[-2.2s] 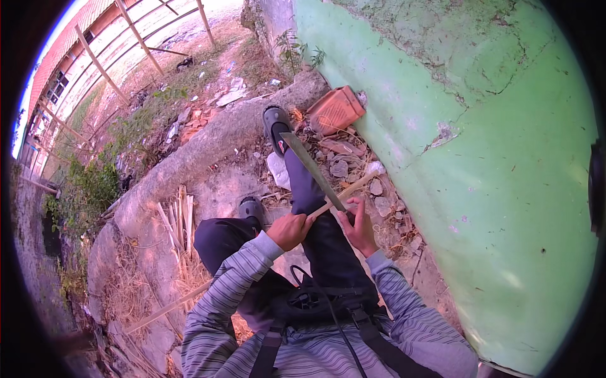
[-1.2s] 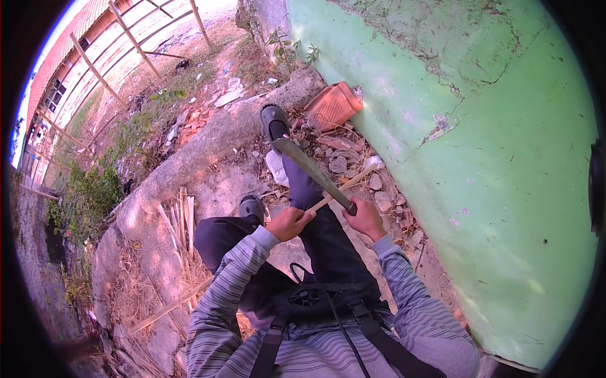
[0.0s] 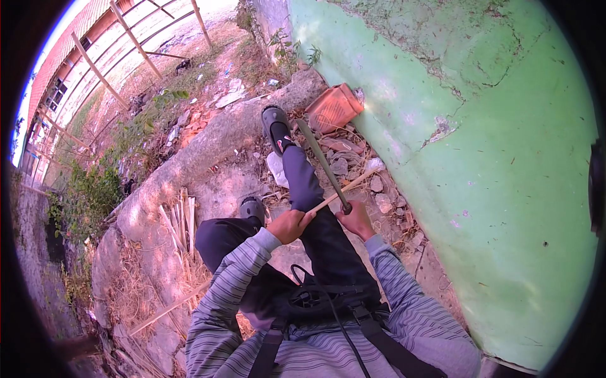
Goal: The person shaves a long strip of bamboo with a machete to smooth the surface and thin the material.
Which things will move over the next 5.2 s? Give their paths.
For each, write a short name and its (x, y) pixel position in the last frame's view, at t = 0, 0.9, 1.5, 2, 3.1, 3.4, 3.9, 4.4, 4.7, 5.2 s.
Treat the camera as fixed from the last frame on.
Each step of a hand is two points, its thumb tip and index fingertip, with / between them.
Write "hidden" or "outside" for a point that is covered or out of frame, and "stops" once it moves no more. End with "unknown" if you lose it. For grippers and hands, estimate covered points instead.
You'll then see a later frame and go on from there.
machete: (325, 165) (320, 164) (325, 162) (323, 160) (322, 163) (345, 149) (327, 159) (320, 161) (348, 147) (329, 156)
right hand: (338, 213)/(345, 213) (336, 208)/(345, 209) (339, 204)/(347, 207) (339, 201)/(346, 203) (336, 208)/(345, 209) (345, 199)/(352, 202) (332, 206)/(340, 208) (331, 206)/(339, 209) (340, 196)/(348, 200) (337, 200)/(345, 202)

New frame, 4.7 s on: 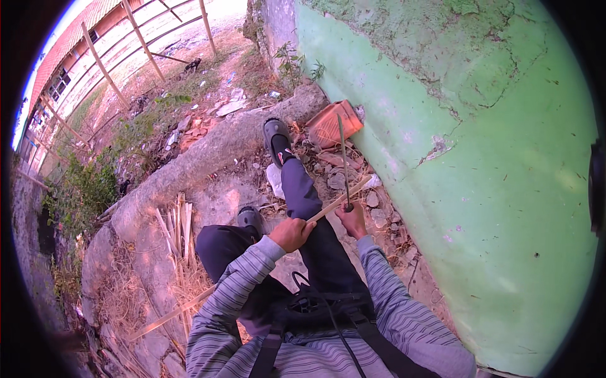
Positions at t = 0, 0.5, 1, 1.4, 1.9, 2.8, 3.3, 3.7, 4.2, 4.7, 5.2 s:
long bamboo strip: (273, 246) (274, 245) (273, 243) (271, 245) (272, 242) (254, 232) (282, 214) (304, 199) (297, 187) (298, 196) (283, 202)
machete: (345, 163) (326, 170) (322, 172) (325, 173) (336, 165) (430, 171) (482, 215) (480, 227) (401, 209) (397, 204) (365, 174)
left hand: (314, 224)/(300, 233) (315, 221)/(301, 230) (313, 222)/(300, 231) (312, 224)/(299, 233) (311, 222)/(300, 230) (303, 221)/(287, 222) (295, 221)/(284, 207) (309, 199)/(306, 184) (301, 187)/(298, 169) (297, 207)/(315, 215) (315, 236)/(324, 228)
right hand: (336, 209)/(344, 213) (333, 213)/(341, 216) (332, 215)/(339, 217) (330, 219)/(338, 221) (337, 213)/(343, 216) (404, 195)/(400, 185) (449, 218)/(442, 213) (448, 247)/(437, 253) (360, 258)/(368, 252) (357, 243)/(364, 240) (341, 240)/(350, 239)

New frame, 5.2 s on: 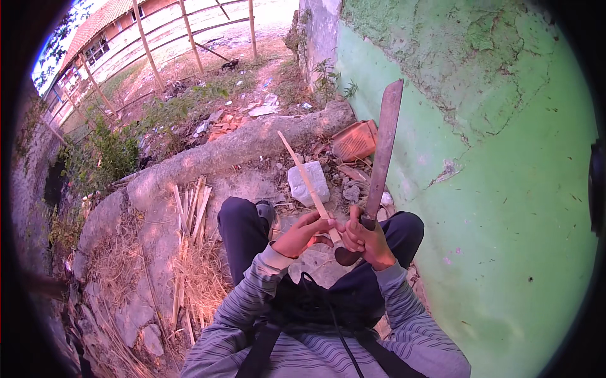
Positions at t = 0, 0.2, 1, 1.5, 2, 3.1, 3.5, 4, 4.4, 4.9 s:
long bamboo strip: (308, 183) (292, 191) (265, 199) (266, 192) (274, 189) (277, 182) (274, 179) stops
machete: (380, 170) (373, 170) (361, 180) (356, 179) (338, 181) (247, 195) (242, 198) (244, 195) (238, 198) (242, 189)
left hand: (328, 219)/(337, 216) (304, 234)/(316, 228) (263, 253)/(259, 239) (265, 247)/(267, 243) (287, 253)/(282, 244) (280, 234)/(272, 238) (277, 233)/(267, 239) (277, 231)/(269, 238) (270, 229)/(264, 237) (272, 230)/(265, 238)
right hand: (351, 223)/(359, 226) (349, 216)/(355, 219) (346, 217)/(354, 223) (342, 217)/(352, 223) (333, 221)/(338, 225) (292, 222)/(301, 239) (286, 223)/(300, 238) (287, 223)/(301, 236) (282, 223)/(286, 236) (282, 215)/(290, 229)

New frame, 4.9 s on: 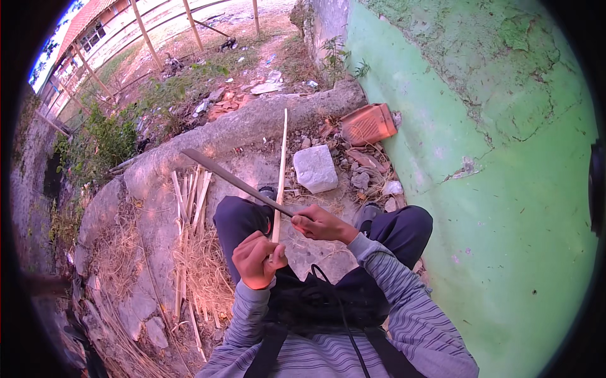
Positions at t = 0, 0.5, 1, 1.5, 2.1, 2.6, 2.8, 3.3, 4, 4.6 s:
long bamboo strip: (281, 180) (274, 178) (288, 190) (299, 208) (290, 203) (286, 198) (285, 196) (284, 195) (257, 185) (245, 187)
machete: (246, 187) (248, 195) (281, 166) (301, 158) (243, 204) (243, 202) (250, 193) (252, 182) (284, 169) (336, 220)
left hand: (283, 241)/(275, 250) (287, 240)/(277, 247) (296, 251)/(294, 244) (302, 265)/(300, 256) (293, 277)/(281, 279) (300, 274)/(277, 278) (299, 270)/(276, 279) (303, 255)/(274, 279) (199, 247)/(219, 244) (185, 242)/(197, 229)
right hand: (293, 219)/(300, 232) (292, 244)/(303, 235) (313, 222)/(311, 212) (329, 217)/(323, 205) (307, 250)/(297, 245) (302, 251)/(298, 246) (297, 248)/(294, 245) (291, 236)/(293, 235) (314, 210)/(319, 193) (353, 232)/(354, 220)

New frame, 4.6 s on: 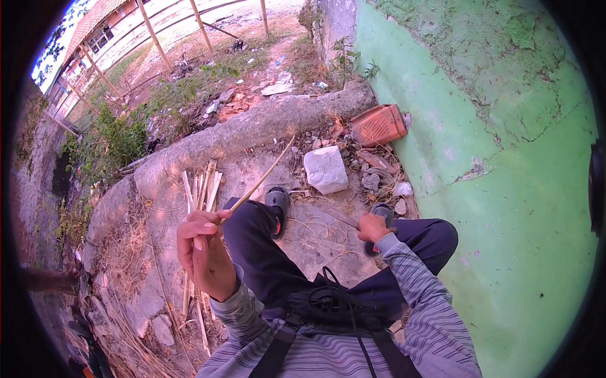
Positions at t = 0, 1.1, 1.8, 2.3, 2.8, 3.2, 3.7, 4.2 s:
long bamboo strip: (257, 185) (281, 189) (266, 188) (263, 186) (267, 187) (280, 184) stops
machete: (347, 220) (267, 174) (220, 197) (228, 182) (236, 178) (234, 184) (227, 199) (234, 191)
left hand: (196, 238)/(207, 226) (228, 242)/(236, 242) (203, 247)/(214, 247) (195, 242)/(208, 244) (205, 245)/(212, 248) (237, 249)/(247, 253) (248, 254)/(260, 258) (252, 257)/(264, 265)
right hand: (363, 233)/(365, 221) (313, 231)/(314, 226) (285, 246)/(287, 228) (280, 233)/(282, 218) (282, 225)/(285, 209) (294, 236)/(294, 220) (299, 243)/(298, 224) (299, 232)/(294, 216)

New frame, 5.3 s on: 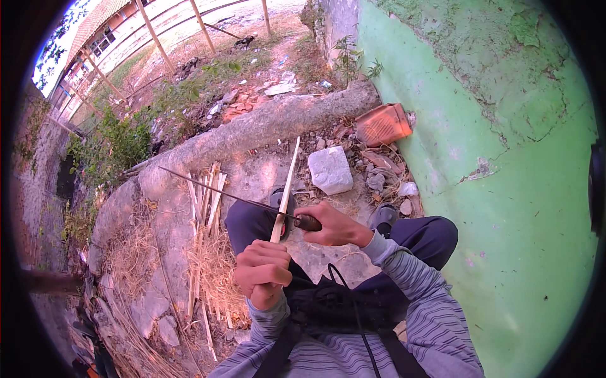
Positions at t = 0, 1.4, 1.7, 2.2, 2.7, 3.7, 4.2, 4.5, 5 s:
machete: (241, 199) (228, 182) (243, 165) (228, 164) (232, 156) (221, 168) (293, 119) (300, 141) (250, 186)
left hand: (280, 274)/(281, 282) (276, 270)/(277, 273) (284, 272)/(285, 277) (291, 273)/(290, 277) (281, 270)/(283, 276) (288, 271)/(288, 276) (241, 258)/(252, 248) (226, 258)/(238, 238) (249, 242)/(249, 238)
right hand: (304, 237)/(301, 224) (295, 234)/(294, 217) (291, 226)/(293, 216) (291, 226)/(294, 218) (296, 218)/(303, 212) (291, 217)/(294, 210) (324, 198)/(328, 197) (323, 210)/(328, 211) (294, 234)/(300, 229)

